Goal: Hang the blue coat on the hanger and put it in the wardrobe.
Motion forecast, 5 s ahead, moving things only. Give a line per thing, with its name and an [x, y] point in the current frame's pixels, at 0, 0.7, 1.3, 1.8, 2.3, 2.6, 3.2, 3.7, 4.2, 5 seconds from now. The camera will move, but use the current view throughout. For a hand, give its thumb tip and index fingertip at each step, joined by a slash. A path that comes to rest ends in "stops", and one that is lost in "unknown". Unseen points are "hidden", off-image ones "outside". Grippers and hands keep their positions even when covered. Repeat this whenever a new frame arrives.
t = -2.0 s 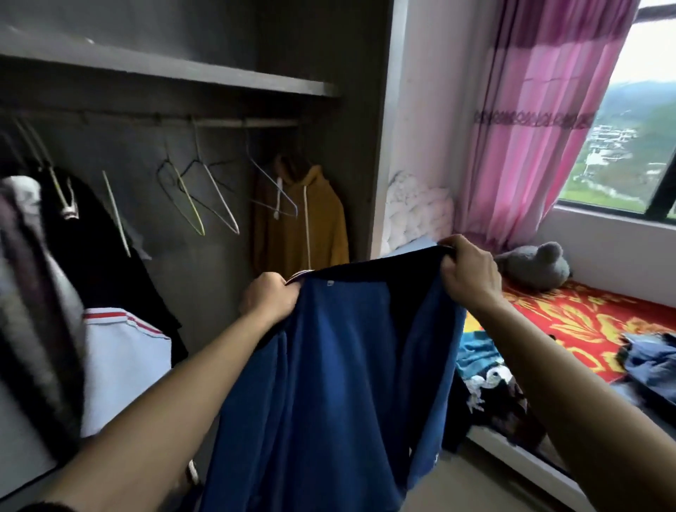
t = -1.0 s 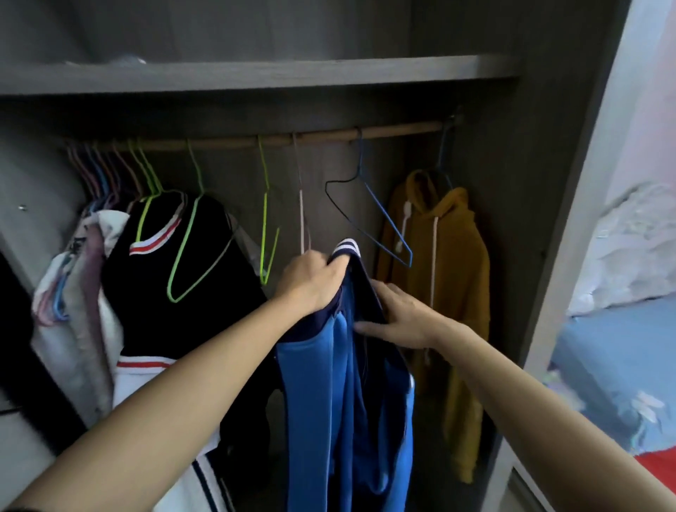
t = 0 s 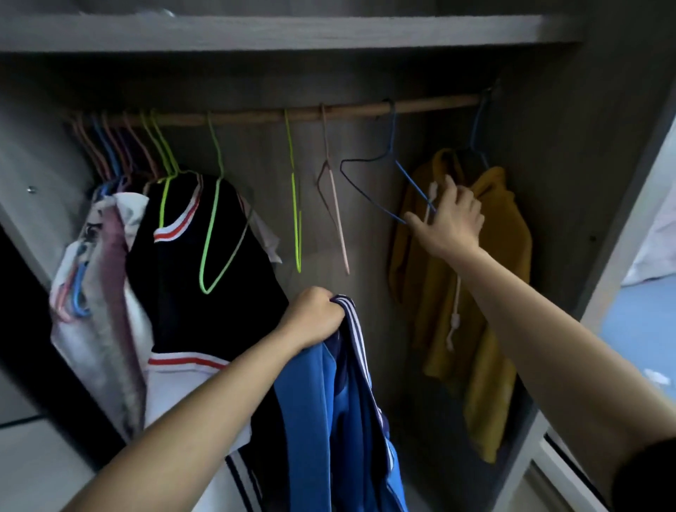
blue jacket with striped trim: [338, 417] [281, 401] [300, 402] [305, 429] [319, 479] [348, 481] [403, 508] outside outside outside
blue wire hanger: [389, 179] [375, 185] [385, 184] [414, 304] [442, 439] [455, 482] [511, 488] [515, 505] [565, 453] [520, 382]
left hand: [333, 309]/[329, 322] [287, 302]/[295, 310] [291, 308]/[295, 315] [318, 321]/[312, 329] [345, 353]/[334, 353] [362, 355]/[356, 355] [414, 356]/[409, 338] [468, 359]/[456, 366] [501, 350]/[499, 353] [513, 333]/[504, 341]
right hand: [412, 214]/[446, 181] [356, 166]/[381, 188] [385, 188]/[380, 192] [408, 274]/[412, 283] [434, 392]/[428, 407] [435, 459]/[438, 456] [501, 446]/[489, 466] [495, 445]/[484, 448] [592, 396]/[589, 399] [619, 429]/[582, 417]

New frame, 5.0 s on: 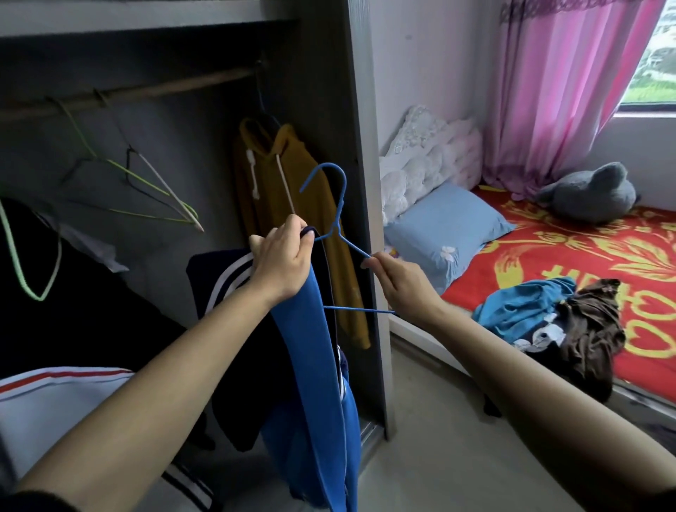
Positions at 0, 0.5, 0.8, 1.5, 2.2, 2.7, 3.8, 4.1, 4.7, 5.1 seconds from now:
blue jacket with striped trim: [290, 369] [283, 363] [288, 345] [321, 341] [337, 327] [316, 334] [345, 331] [326, 332] [298, 345] [294, 309]
blue wire hanger: [333, 264] [309, 244] [295, 230] [275, 261] [293, 225] [288, 221] [274, 199] [288, 207] [259, 208] [266, 167]
left hand: [307, 228]/[306, 237] [290, 219]/[291, 216] [281, 210]/[288, 208] [256, 250]/[263, 237] [290, 225]/[292, 230] [282, 214]/[284, 215] [277, 181]/[268, 172] [292, 184]/[297, 210] [257, 240]/[259, 227] [252, 168]/[264, 181]
right hand: [372, 258]/[364, 265] [348, 298]/[367, 263] [327, 339]/[336, 321] [407, 224]/[424, 228] [354, 215]/[359, 223] [350, 211]/[345, 189] [327, 177]/[344, 175] [330, 180]/[357, 195] [307, 181]/[323, 203] [307, 148]/[335, 155]

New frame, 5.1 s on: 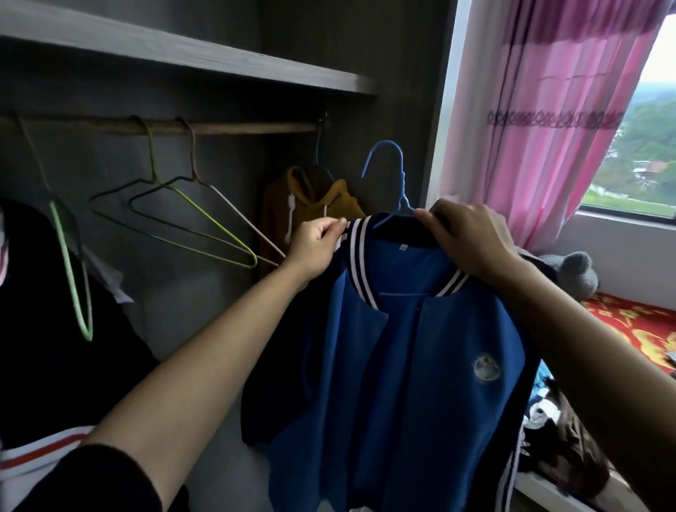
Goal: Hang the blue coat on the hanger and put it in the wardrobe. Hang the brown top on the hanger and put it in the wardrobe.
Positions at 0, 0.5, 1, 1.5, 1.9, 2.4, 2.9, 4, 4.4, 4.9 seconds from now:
blue jacket with striped trim: [396, 375] [368, 294] [344, 267] [340, 277] [325, 263] [311, 272] [323, 275] hidden hidden hidden
blue wire hanger: [405, 227] [352, 182] [324, 167] [324, 167] [302, 146] [289, 164] [292, 169] hidden hidden hidden
pale pink wire hanger: [206, 216] [206, 216] [216, 187] [215, 216] [219, 217] [218, 219] [205, 215] hidden hidden hidden
left hand: [345, 220]/[353, 234] [302, 194]/[302, 208] [263, 188]/[262, 190] [245, 184]/[234, 183] [244, 187]/[233, 126] [247, 175]/[234, 129] [326, 264]/[321, 253] [609, 336]/[601, 321] [590, 335]/[583, 324] [565, 388]/[560, 377]
right hand: [417, 211]/[432, 221] [359, 175]/[374, 189] [329, 163]/[341, 174] [331, 163]/[345, 175] [313, 145]/[316, 147] [296, 178]/[299, 178] [369, 277]/[376, 260] outside [662, 371]/[674, 365] [605, 405]/[620, 410]

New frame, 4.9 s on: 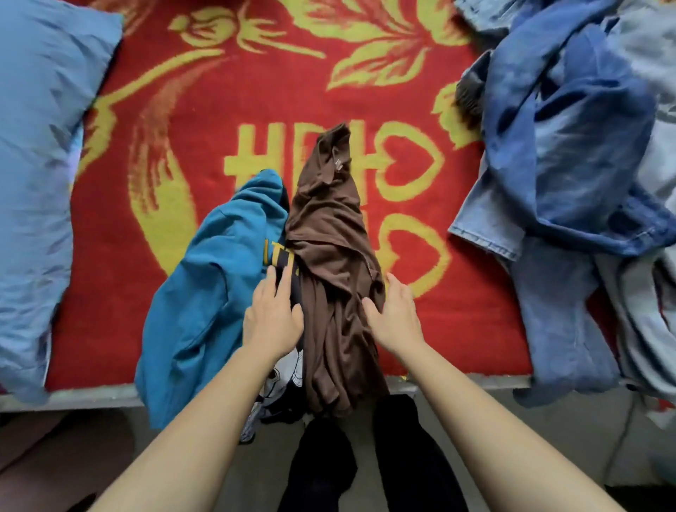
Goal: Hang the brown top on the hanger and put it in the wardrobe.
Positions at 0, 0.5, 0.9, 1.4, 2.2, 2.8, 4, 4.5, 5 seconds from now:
brown long-sleeved top: [333, 274] [371, 274] [377, 277] [381, 299] [444, 412] hidden hidden hidden hidden
left hand: [296, 305]/[285, 267] [297, 301]/[294, 291] [308, 296]/[301, 290] [316, 307]/[306, 290] [448, 246]/[369, 173] unknown
right hand: [367, 298]/[392, 272] [486, 285]/[488, 279] [407, 237]/[438, 212] [433, 268]/[426, 246] outside unknown

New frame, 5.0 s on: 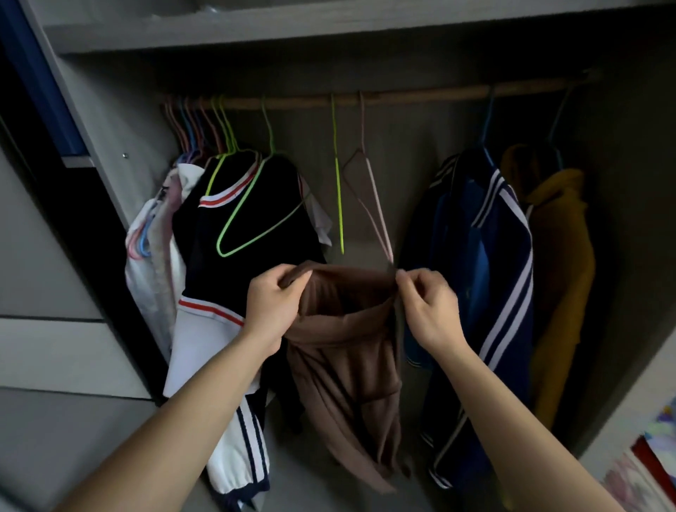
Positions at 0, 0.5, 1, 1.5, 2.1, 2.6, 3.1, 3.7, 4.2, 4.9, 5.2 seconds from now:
brown long-sleeved top: [346, 364] [260, 342] [256, 358] [268, 392] outside outside outside outside outside outside outside
lime green wire hanger: [339, 195] [324, 187] [316, 196] [336, 301] [429, 478] outside outside outside [441, 484] [446, 458] [449, 420]
left hand: [306, 270]/[311, 272] [275, 249]/[278, 252] [275, 267]/[274, 272] [302, 286]/[315, 293] [358, 372]/[367, 373] [381, 377]/[379, 378] [430, 444]/[445, 431] [428, 404]/[439, 423] [450, 382]/[439, 426] [484, 403]/[448, 423] [454, 358]/[440, 394]
right hand: [403, 272]/[401, 291] [323, 203]/[340, 195] [331, 256]/[331, 262] [356, 379]/[355, 399] outside/[465, 511] outside outside outside outside outside/[405, 510] outside

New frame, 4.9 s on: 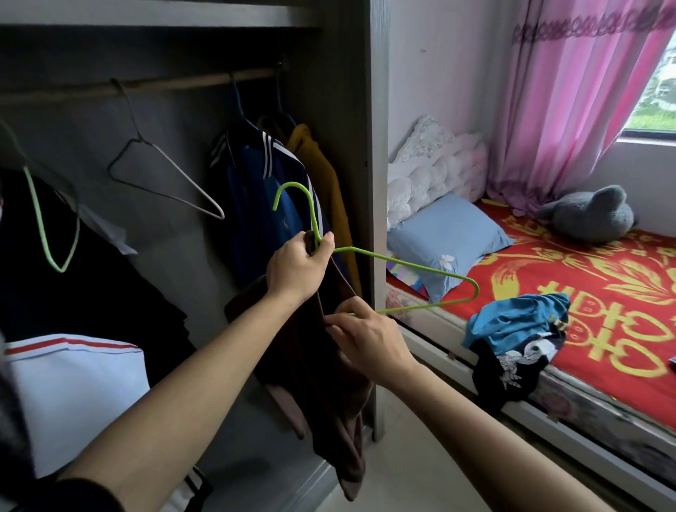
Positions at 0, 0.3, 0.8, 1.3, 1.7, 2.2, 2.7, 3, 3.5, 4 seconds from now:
brown long-sleeved top: [317, 369] [318, 362] [323, 352] [361, 374] [349, 370] [325, 346] [303, 352] [286, 345] [279, 310] [251, 208]
lime green wire hanger: [327, 272] [319, 260] [296, 271] [330, 280] [350, 285] [310, 257] [282, 255] [268, 242] [246, 195] [216, 105]
left hand: [329, 232]/[320, 257] [305, 229]/[308, 250] [298, 248]/[289, 263] [341, 279]/[339, 276] [306, 259]/[306, 267] [286, 272]/[290, 264] [262, 273]/[259, 262] [251, 262]/[248, 255] [205, 207]/[208, 209] [172, 130]/[145, 95]
right hand: [329, 327]/[324, 318] [348, 363]/[364, 349] [400, 297]/[396, 297] [363, 283]/[361, 286] [383, 282]/[377, 279] [367, 239]/[365, 251] [339, 245]/[338, 234] [314, 236]/[318, 245] [290, 194]/[302, 208] [243, 115]/[245, 129]

